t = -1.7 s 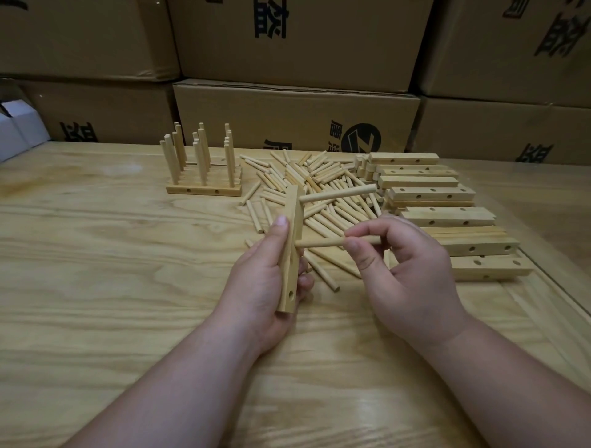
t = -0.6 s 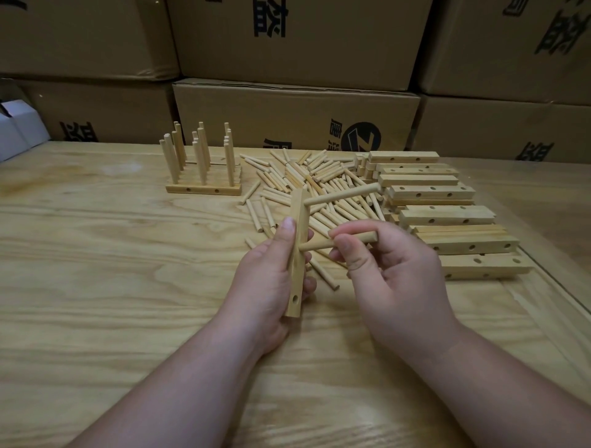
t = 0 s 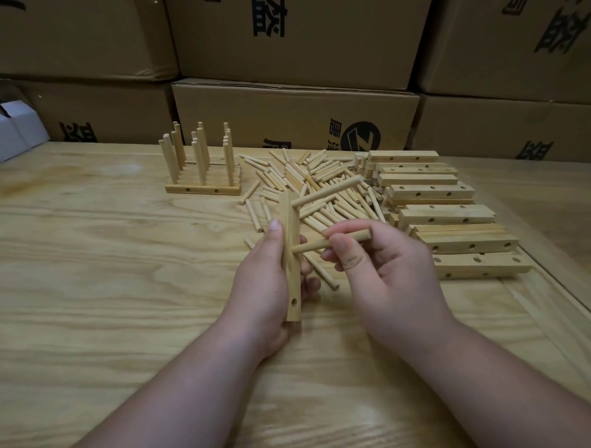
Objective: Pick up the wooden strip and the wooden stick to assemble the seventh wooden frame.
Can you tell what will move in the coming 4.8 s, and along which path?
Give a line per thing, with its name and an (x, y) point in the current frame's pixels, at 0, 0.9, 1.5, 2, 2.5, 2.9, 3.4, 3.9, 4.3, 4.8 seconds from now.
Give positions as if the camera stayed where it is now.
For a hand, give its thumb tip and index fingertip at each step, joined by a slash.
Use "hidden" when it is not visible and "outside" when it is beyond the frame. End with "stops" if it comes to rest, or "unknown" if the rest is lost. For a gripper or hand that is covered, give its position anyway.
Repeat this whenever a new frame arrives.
wooden strip with holes: (292, 255) (289, 259) (275, 251) (277, 251) (259, 249) (260, 249) (273, 249) (271, 251) (266, 250) (273, 250)
round wooden stick: (328, 191) (318, 191) (276, 175) (281, 175) (243, 176) (240, 177) (274, 173) (276, 176) (289, 186) (304, 188)
round wooden stick: (331, 242) (330, 241) (297, 218) (300, 219) (273, 204) (269, 205) (294, 218) (297, 220) (305, 227) (316, 234)
round wooden stick: (330, 257) (330, 257) (330, 257) (332, 259) (328, 242) (327, 254) (316, 267) (313, 274) (320, 274) (323, 289)
left hand: (274, 217)/(311, 240) (265, 219)/(313, 251) (250, 216)/(291, 242) (254, 217)/(295, 243) (223, 220)/(270, 232) (229, 218)/(273, 231) (248, 213)/(290, 236) (247, 214)/(286, 239) (251, 208)/(287, 224) (259, 209)/(292, 231)
right hand: (333, 234)/(323, 233) (333, 237)/(323, 238) (334, 254)/(329, 240) (338, 261)/(343, 259) (340, 244)/(339, 230) (338, 239)/(334, 238) (321, 252)/(311, 258) (306, 266)/(301, 268) (314, 269)/(305, 274) (297, 298)/(307, 297)

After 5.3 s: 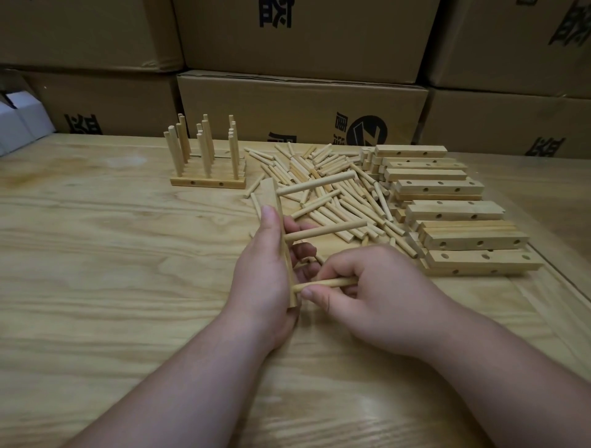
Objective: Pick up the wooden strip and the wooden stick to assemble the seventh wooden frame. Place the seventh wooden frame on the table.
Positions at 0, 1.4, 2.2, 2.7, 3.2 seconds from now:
wooden strip with holes: (281, 243) (283, 244) (312, 257) (324, 230) (213, 170)
round wooden stick: (316, 183) (325, 183) (365, 192) (398, 175) (263, 146)
round wooden stick: (325, 230) (332, 232) (361, 250) (381, 204) (224, 136)
round wooden stick: (332, 283) (335, 286) (353, 317) (358, 244) (186, 127)
left hand: (265, 203)/(305, 231) (275, 204)/(304, 232) (312, 220)/(361, 238) (290, 214)/(337, 227) (318, 228)/(334, 225)
right hand: (302, 289)/(316, 294) (302, 293)/(315, 296) (376, 201)/(353, 160) (409, 180)/(394, 174) (279, 139)/(271, 146)

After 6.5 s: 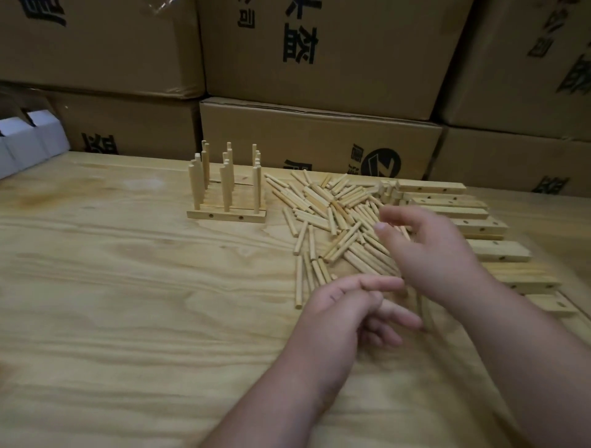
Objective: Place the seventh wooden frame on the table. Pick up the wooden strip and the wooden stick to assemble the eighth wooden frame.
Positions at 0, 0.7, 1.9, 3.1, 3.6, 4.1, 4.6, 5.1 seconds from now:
wooden strip with holes: (540, 305) outside (378, 278) (352, 299) (381, 317) (374, 313) (361, 296) (375, 301)
round wooden stick: hidden (354, 306) (354, 306) (354, 306) (354, 306) (361, 313) (383, 286) (410, 266)
left hand: (382, 301)/(411, 293) (357, 297)/(330, 244) (323, 252)/(324, 243) (307, 256)/(305, 241) (330, 267)/(334, 252) (322, 263)/(327, 247) (313, 253)/(320, 242) (332, 256)/(321, 248)
right hand: (375, 221)/(374, 206) (499, 309)/(484, 298) (404, 281)/(398, 249) (363, 326)/(344, 306) (352, 335)/(337, 306) (370, 312)/(365, 309) (388, 295)/(394, 292) (430, 260)/(429, 255)

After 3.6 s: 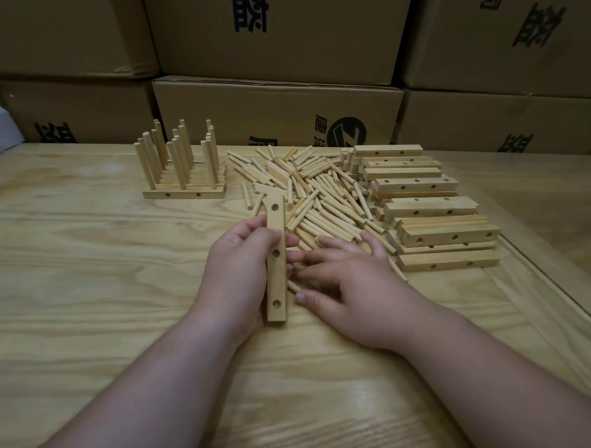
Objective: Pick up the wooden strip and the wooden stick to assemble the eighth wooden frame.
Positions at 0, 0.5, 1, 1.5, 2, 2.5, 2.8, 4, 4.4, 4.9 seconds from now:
wooden strip with holes: (276, 256) (270, 253) (266, 242) (280, 245) (295, 249) (309, 263) (296, 226) (292, 273) (282, 280) (285, 288)
round wooden stick: (293, 286) (308, 272) (324, 243) (344, 221) (311, 293) (311, 293) (313, 279) (324, 220) (330, 223) (338, 229)
left hand: (273, 230)/(274, 215) (264, 226)/(265, 210) (253, 217)/(265, 208) (274, 219)/(267, 213) (280, 245)/(309, 214) (304, 235)/(309, 226) (301, 224)/(306, 199) (278, 212)/(309, 222) (280, 209)/(310, 229) (293, 214)/(317, 239)
right hand: (293, 291)/(284, 267) (316, 270)/(312, 268) (329, 252)/(334, 248) (364, 214)/(362, 208) (384, 208)/(380, 197) (335, 246)/(309, 219) (325, 253)/(323, 234) (354, 221)/(349, 212) (357, 216)/(350, 215) (372, 210)/(360, 240)

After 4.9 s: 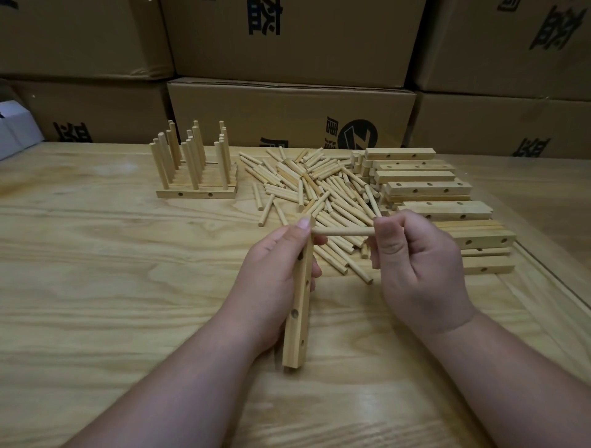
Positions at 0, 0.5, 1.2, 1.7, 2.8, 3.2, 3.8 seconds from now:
wooden strip with holes: (300, 289) (302, 293) (299, 285) (292, 283) (288, 277) (272, 274) (277, 270)
round wooden stick: (351, 231) (359, 236) (350, 230) (342, 231) (322, 202) (273, 183) (280, 187)
left hand: (306, 215)/(329, 241) (307, 213)/(331, 249) (299, 209)/(322, 240) (293, 208)/(320, 238) (272, 204)/(312, 232) (269, 204)/(307, 223) (262, 204)/(299, 221)
right hand: (387, 213)/(373, 243) (374, 227)/(370, 256) (359, 228)/(355, 227) (354, 231)/(344, 219) (383, 217)/(366, 196) (331, 267)/(315, 254) (333, 254)/(332, 258)

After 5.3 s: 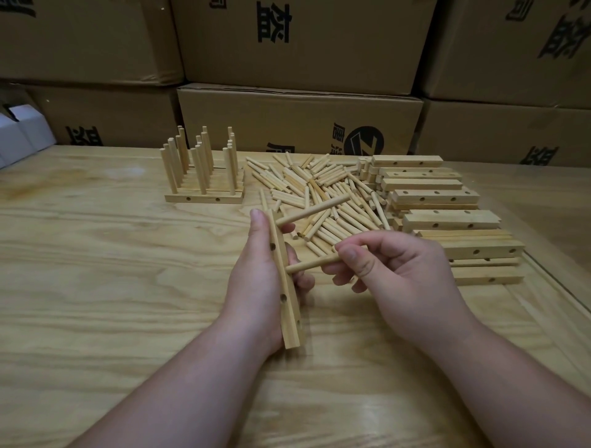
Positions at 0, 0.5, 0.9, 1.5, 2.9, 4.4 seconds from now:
wooden strip with holes: (283, 275) (284, 277) (315, 243) (283, 236) (278, 230) (296, 233)
round wooden stick: (313, 210) (314, 212) (356, 187) (290, 172) (305, 175) (292, 167)
round wooden stick: (325, 260) (327, 263) (360, 234) (299, 202) (314, 212) (323, 198)
round wooden stick: hidden hidden hidden (359, 268) (330, 265) (359, 231)
left hand: (256, 203)/(298, 226) (255, 205)/(298, 225) (311, 230)/(333, 242) (273, 225)/(303, 227) (275, 216)/(301, 222) (298, 224)/(317, 222)
right hand: (345, 249)/(335, 246) (342, 251)/(333, 250) (387, 220)/(373, 216) (359, 261)/(363, 269) (341, 261)/(333, 257) (327, 282)/(331, 276)

